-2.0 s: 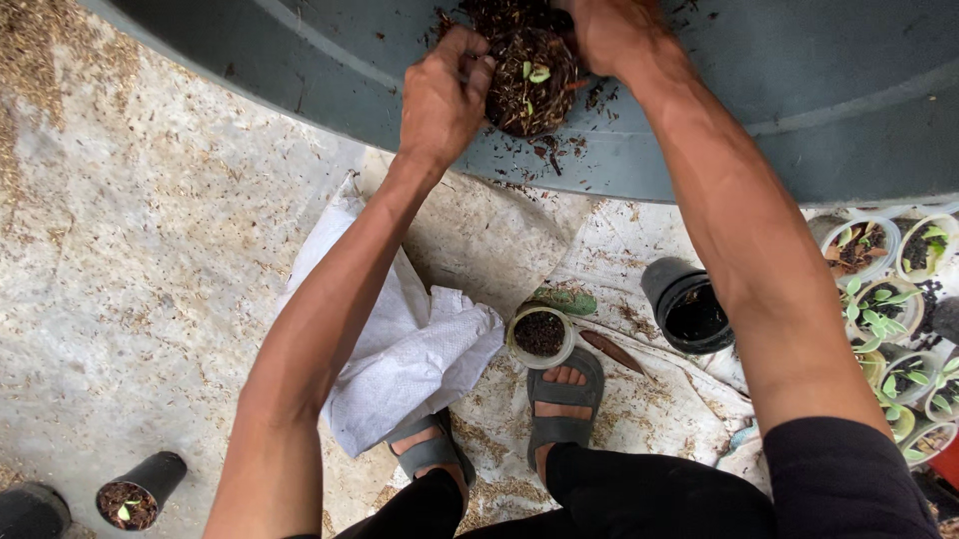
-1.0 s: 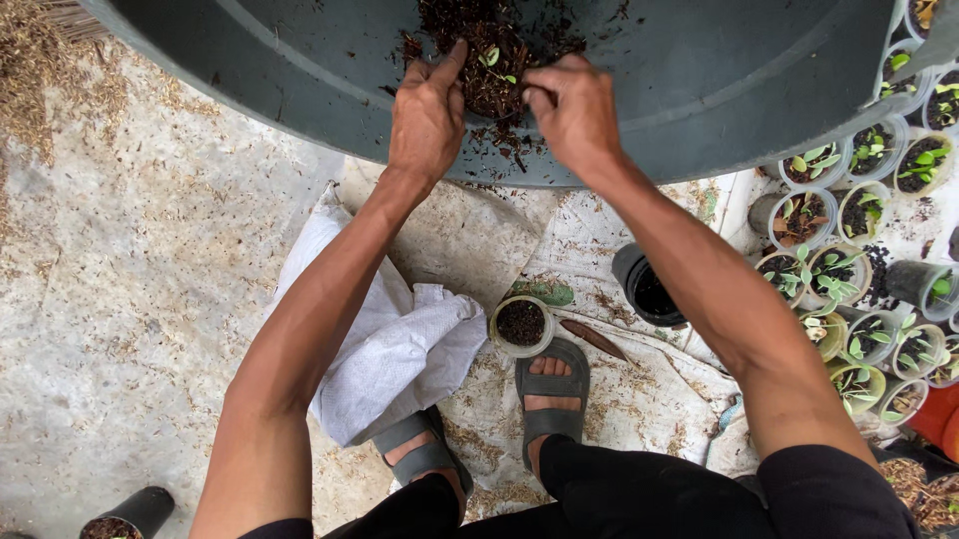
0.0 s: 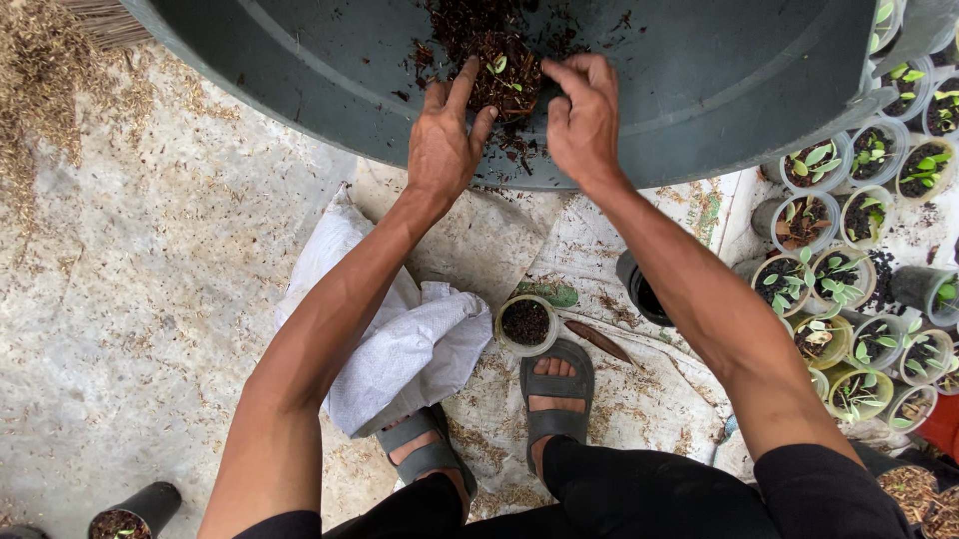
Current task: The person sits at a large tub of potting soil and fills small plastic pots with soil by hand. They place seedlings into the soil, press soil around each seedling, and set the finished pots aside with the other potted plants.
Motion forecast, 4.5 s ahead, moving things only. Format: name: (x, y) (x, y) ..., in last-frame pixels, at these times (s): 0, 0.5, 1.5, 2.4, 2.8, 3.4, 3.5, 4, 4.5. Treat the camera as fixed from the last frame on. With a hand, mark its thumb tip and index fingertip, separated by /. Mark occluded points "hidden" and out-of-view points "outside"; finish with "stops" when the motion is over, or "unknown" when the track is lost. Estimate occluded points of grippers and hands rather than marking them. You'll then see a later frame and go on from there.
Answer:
black pot with soil and seedling: (505, 79) (504, 81) (501, 83) (496, 78) (502, 77) (504, 73) (502, 74) (483, 104) (376, 195)
left hand: (490, 110)/(471, 65) (492, 111)/(480, 82) (494, 113)/(460, 54) (493, 96)/(435, 47) (469, 96)/(449, 70) (460, 98)/(443, 65) (461, 98)/(444, 66) (428, 110)/(426, 70) (343, 178)/(358, 135)
right hand: (562, 101)/(540, 67) (550, 84)/(525, 56) (547, 81)/(517, 65) (550, 134)/(524, 104) (542, 100)/(541, 68) (566, 62)/(566, 16) (549, 78)/(560, 43) (561, 84)/(535, 32) (447, 169)/(393, 84)

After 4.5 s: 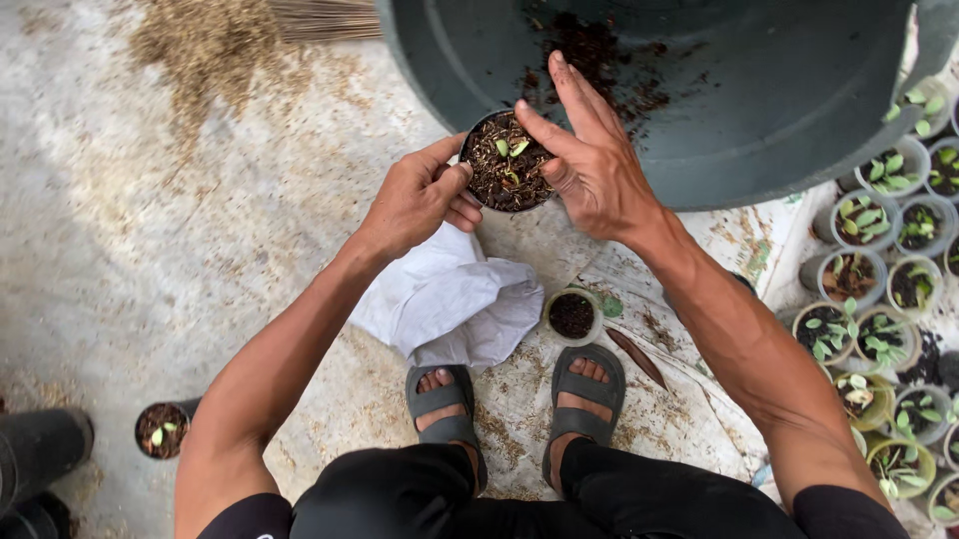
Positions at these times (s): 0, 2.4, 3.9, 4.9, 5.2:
black pot with soil and seedling: (508, 160) (153, 459) (233, 481) stops
clear plastic cup of dark soil: (572, 316) (572, 316) (572, 335) (457, 307) (460, 312)
white woven sack: (447, 299) (447, 299) (464, 297) (445, 273) (458, 271)
left hand: (462, 165)/(479, 138) (151, 475)/(157, 467) (448, 301)/(464, 260) (440, 279)/(435, 241) (443, 276)/(442, 241)
right hand: (561, 157)/(526, 98) (613, 152)/(626, 137) (589, 342)/(587, 335) (446, 341)/(447, 287) (451, 346)/(452, 299)

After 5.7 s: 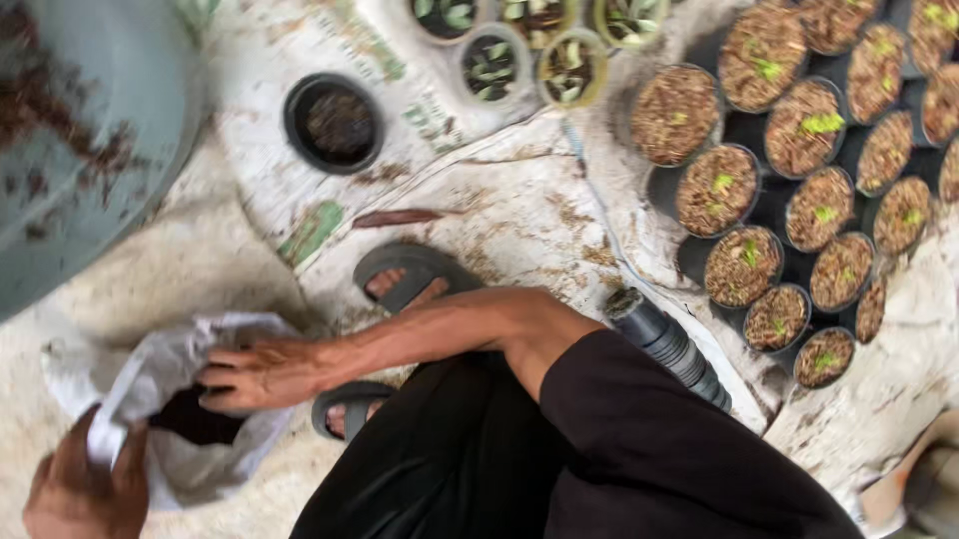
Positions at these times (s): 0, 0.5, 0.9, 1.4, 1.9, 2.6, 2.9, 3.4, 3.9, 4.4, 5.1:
clear plastic cup of dark soil: (258, 337) (334, 298) (561, 194) (512, 187) (556, 215) stops
white woven sack: (172, 401) (197, 404) (206, 385) (182, 335) (198, 392) (200, 397) (204, 390) (192, 381) stops
left hand: (139, 437)/(95, 433) (153, 422)/(92, 415) (170, 400)/(94, 392) (207, 340)/(139, 317) (184, 426)/(98, 425) (130, 425)/(69, 424) (132, 422)/(124, 425) (203, 395)/(173, 378) (337, 374)/(350, 357) (364, 377)/(368, 363) (356, 382)/(361, 366)
right hand: (240, 413)/(205, 417) (366, 264)/(342, 257) (590, 183)/(558, 174) (539, 136)/(516, 138) (613, 233)/(599, 243) (549, 242)/(552, 232) (530, 142)/(523, 139) (534, 62)/(536, 55) outside outside outside

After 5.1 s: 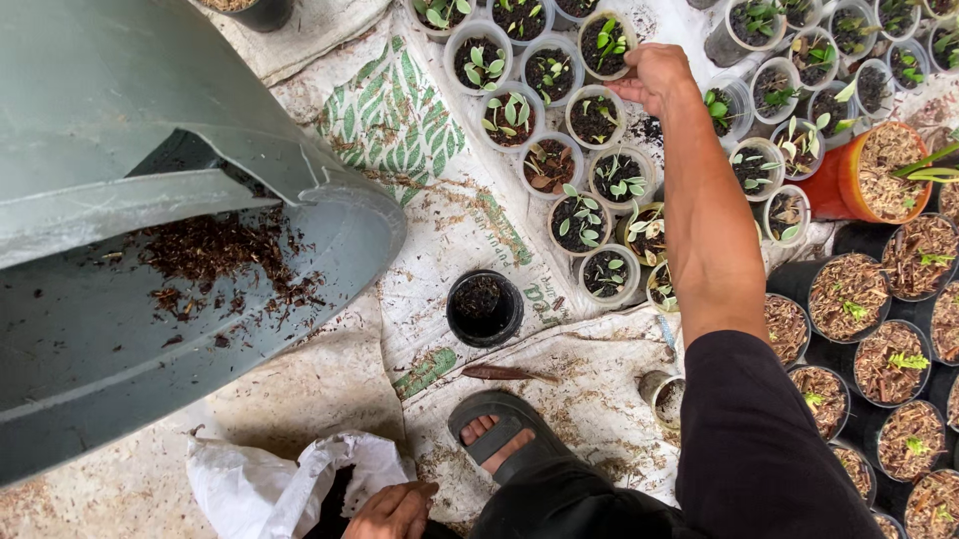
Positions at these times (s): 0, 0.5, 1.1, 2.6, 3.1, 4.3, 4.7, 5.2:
white woven sack: (285, 485) (293, 480) (303, 490) (266, 489) stops
clear cup with green seedlings: (605, 45) (670, 28) (557, 130) (396, 365) (407, 356) (404, 363) (406, 363) (416, 361)
small green sprig: hidden hidden hidden hidden hidden (395, 330) (376, 270) (435, 283)
left hand: (423, 508)/(431, 491) (359, 485)/(355, 460) (317, 483)/(281, 451) (398, 336)/(397, 334) (412, 331)/(408, 327) (389, 325)/(391, 323) (361, 258)/(362, 258) (427, 271)/(423, 275)
right hand: (622, 46)/(616, 44) (698, 34)/(690, 36) (621, 58)/(606, 51) (444, 324)/(443, 320) (446, 325)/(445, 323) (445, 327)/(443, 324) (447, 336)/(444, 330) (461, 358)/(458, 352)

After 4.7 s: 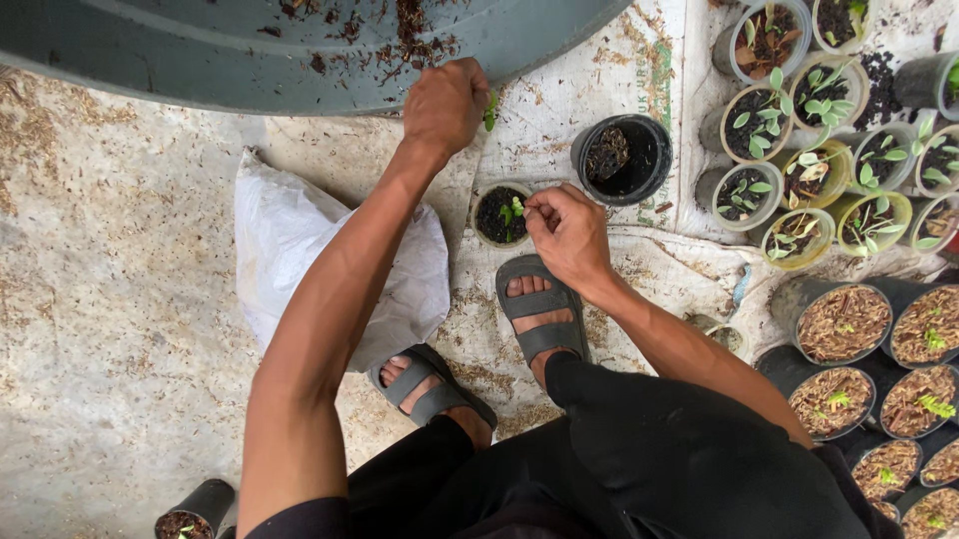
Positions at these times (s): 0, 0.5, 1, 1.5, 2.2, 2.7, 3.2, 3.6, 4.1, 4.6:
small green sprig: (490, 109) (538, 156) (514, 153) stops
left hand: (478, 89)/(478, 90) (533, 140)/(526, 142) (490, 199)/(482, 196) (501, 208)/(489, 198) (492, 209)/(484, 199) (485, 213)/(486, 201) (485, 203)/(484, 195) (489, 208)/(493, 197) (495, 210)/(507, 203) (489, 212)/(490, 197)
right hand: (530, 214)/(529, 207) (532, 243)/(530, 235) (532, 229)/(533, 223) (531, 231)/(531, 225) (534, 230)/(534, 226) (537, 226)/(536, 224) (534, 226)/(533, 224) (527, 223)/(520, 204) (530, 221)/(524, 208) (533, 223)/(529, 206)

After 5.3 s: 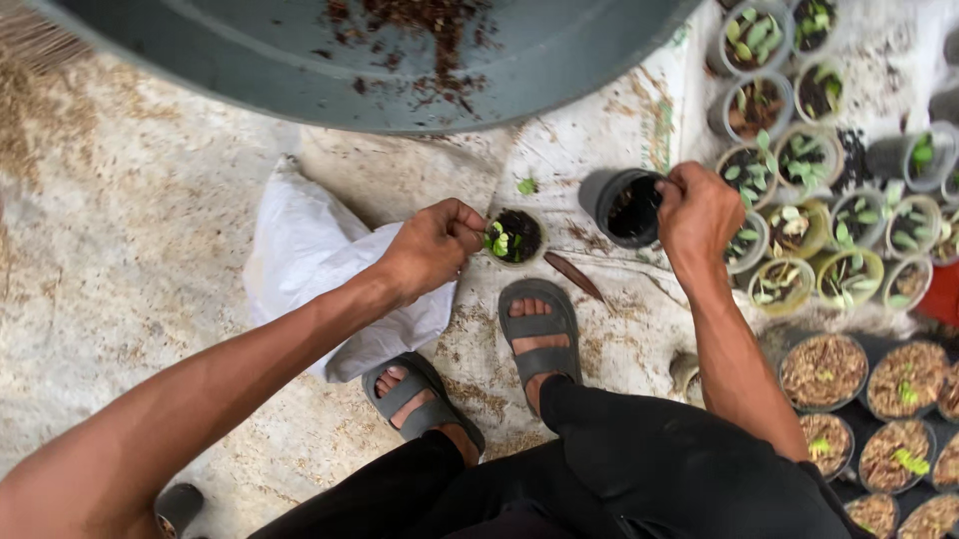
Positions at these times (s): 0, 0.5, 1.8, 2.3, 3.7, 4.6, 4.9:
leafy green seedling: (499, 238) (506, 220) (370, 140) (380, 164) (392, 144) (390, 158) (384, 170)
empty black plastic pot: (632, 208) (653, 222) (403, 11) (432, 29) (414, 28) stops
left hand: (476, 239)/(479, 232) (482, 221)/(492, 212) (353, 153)/(352, 141) (363, 174)/(366, 164) (376, 153)/(380, 146) (374, 169)/(379, 159) (368, 183)/(371, 174)
right hand: (667, 180)/(674, 181) (676, 191)/(671, 185) outside (482, 79)/(493, 34) outside outside (436, 7)/outside

